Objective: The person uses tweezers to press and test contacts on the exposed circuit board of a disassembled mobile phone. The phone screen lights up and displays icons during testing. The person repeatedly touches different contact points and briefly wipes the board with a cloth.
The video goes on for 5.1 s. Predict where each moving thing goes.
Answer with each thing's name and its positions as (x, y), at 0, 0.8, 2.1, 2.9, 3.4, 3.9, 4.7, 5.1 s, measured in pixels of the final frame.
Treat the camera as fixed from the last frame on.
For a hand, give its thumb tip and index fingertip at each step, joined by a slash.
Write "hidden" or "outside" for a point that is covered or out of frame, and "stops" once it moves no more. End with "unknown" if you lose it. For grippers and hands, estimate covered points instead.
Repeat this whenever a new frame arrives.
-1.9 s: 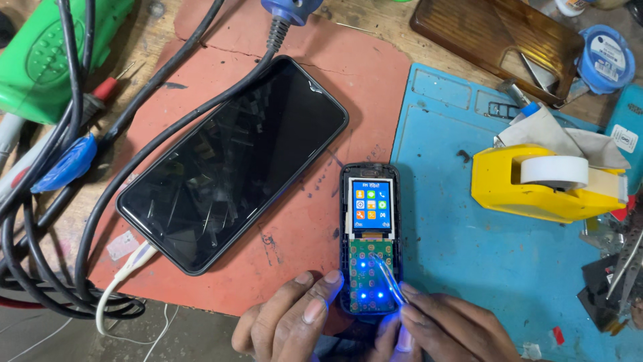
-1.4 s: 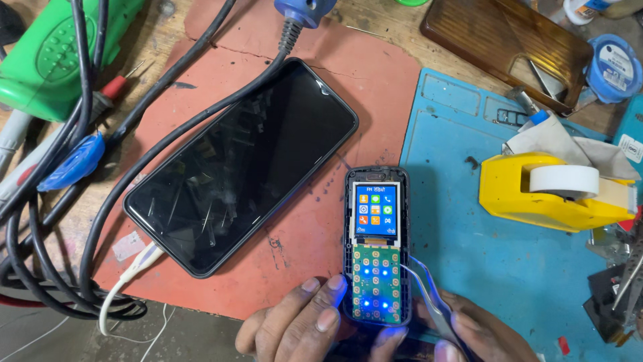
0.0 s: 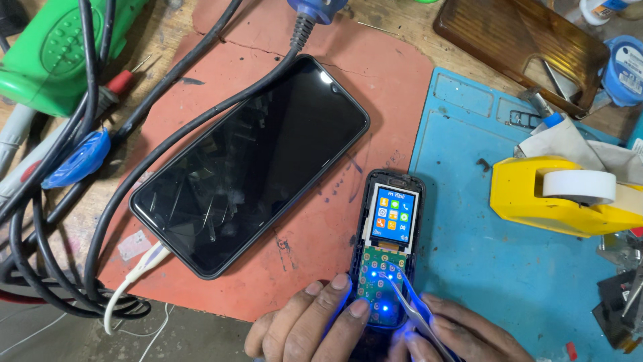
disassembled keypad phone: (387, 250) (386, 258) hidden hidden (356, 245) (373, 249) (389, 274) (401, 241)
curved metal tweezers: (419, 317) (457, 330) (436, 301) (442, 263) stops
left hand: (381, 316)/(361, 302) (370, 319)/(317, 294) unknown
right hand: (428, 332)/(444, 308) (458, 341)/(463, 317) (413, 301)/(437, 268) (581, 263)/outside (574, 250)/(612, 259) (491, 286)/(503, 284) (450, 286)/(456, 269) (463, 279)/(468, 265)

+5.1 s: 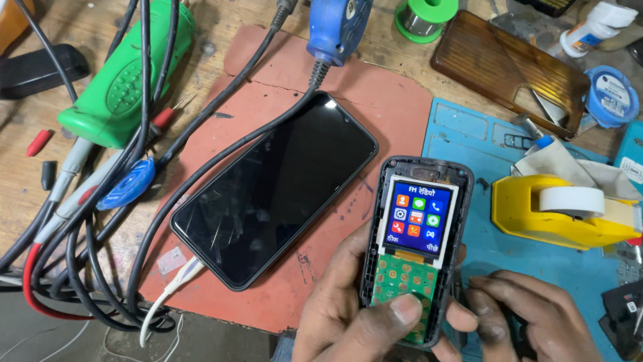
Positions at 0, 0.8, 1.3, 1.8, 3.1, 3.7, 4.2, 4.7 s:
disassembled keypad phone: (411, 255) (417, 257) (427, 267) (418, 262) (432, 290) (421, 274) (441, 266) (434, 266)
left hand: (406, 300)/(402, 225) (398, 291)/(418, 222) (409, 301)/(412, 229) (403, 303)/(414, 215) (430, 351)/(424, 242) (447, 335)/(417, 212) (431, 309)/(408, 212) (424, 315)/(392, 219)
right hand: (473, 297)/(476, 282) (500, 322)/(496, 306) (499, 308)/(487, 296) (499, 318)/(496, 312) (515, 333)/(516, 306) (530, 327)/(471, 258) (534, 294)/(507, 285) (516, 306)/(483, 301)

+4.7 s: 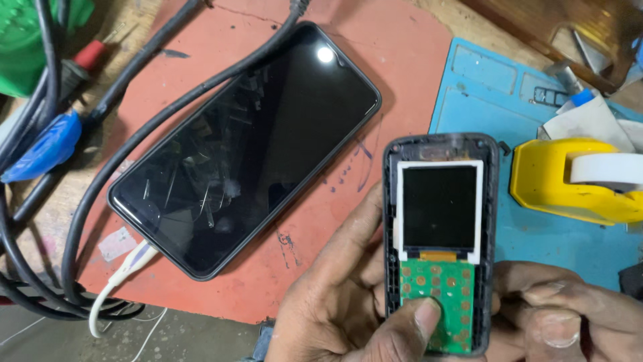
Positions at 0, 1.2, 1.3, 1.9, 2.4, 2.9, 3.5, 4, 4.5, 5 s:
disassembled keypad phone: (439, 246) (354, 211) (357, 213) (367, 221) (380, 224) (384, 223) (386, 221) (386, 220) (382, 216) (381, 216)
left hand: (425, 303)/(391, 190) (353, 266)/(308, 149) (353, 266)/(312, 151) (359, 275)/(322, 153) (373, 271)/(331, 153) (378, 269)/(336, 153) (378, 268)/(338, 151) (380, 272)/(337, 155) (377, 269)/(333, 150) (377, 274)/(329, 153)
right hand: (515, 278)/(479, 272) (489, 305)/(475, 288) (493, 309)/(482, 289) (503, 309)/(495, 288) (516, 314)/(495, 290) (522, 302)/(496, 298) (530, 313)/(504, 301) (523, 305)/(497, 303) (520, 299)/(493, 310) (525, 300)/(496, 306)

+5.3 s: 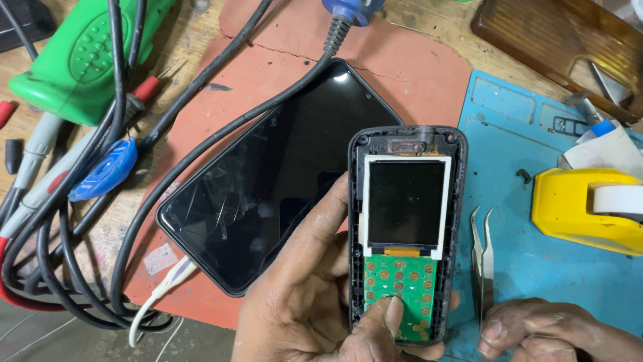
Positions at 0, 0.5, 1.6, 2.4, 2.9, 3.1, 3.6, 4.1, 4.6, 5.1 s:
disassembled keypad phone: (405, 239) (404, 241) (402, 240) (321, 231) (283, 176) (305, 205) (409, 241) (416, 237) stops
small metal blade piece: hidden hidden hidden hidden hidden hidden (466, 276) (432, 262) (421, 261) (423, 261)
left hand: (397, 295)/(353, 173) (397, 296)/(355, 177) (394, 296)/(353, 174) (363, 264)/(333, 156) (442, 310)/(462, 223) (390, 277)/(368, 171) (409, 301)/(371, 176) (423, 295)/(375, 175) (426, 299)/(379, 177) (423, 296)/(382, 175)
right hand: (540, 329)/(509, 336) (542, 322)/(514, 331) (544, 329)/(521, 327) (435, 323)/(442, 304) (409, 294)/(413, 289) (420, 280)/(434, 281) (484, 290)/(475, 271) (452, 290)/(458, 268) (441, 287)/(447, 262) (437, 284)/(442, 259)

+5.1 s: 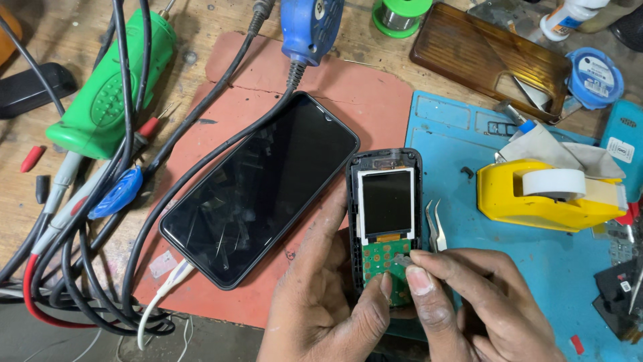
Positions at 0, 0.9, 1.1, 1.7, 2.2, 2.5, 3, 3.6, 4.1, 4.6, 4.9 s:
disassembled keypad phone: (387, 232) (389, 233) (388, 234) (349, 236) (381, 255) (379, 252) (384, 234) stops
small metal blade piece: (403, 259) (406, 261) (405, 262) (435, 268) (399, 278) (396, 273) (390, 259) (393, 254) (394, 256) stops
left hand: (391, 279)/(352, 183) (391, 281)/(351, 189) (391, 282)/(350, 189) (338, 279)/(304, 213) (406, 321)/(347, 272) (386, 324)/(329, 280) (395, 317)/(342, 262) stops
right hand: (417, 279)/(420, 257) (426, 282)/(428, 261) (420, 282)/(422, 262) (452, 285)/(465, 259) (408, 298)/(413, 275) (404, 286)/(411, 266) (401, 270)/(413, 244) (402, 263)/(418, 242) (404, 268)/(414, 244) (403, 265)/(417, 239) (397, 273)/(411, 246)

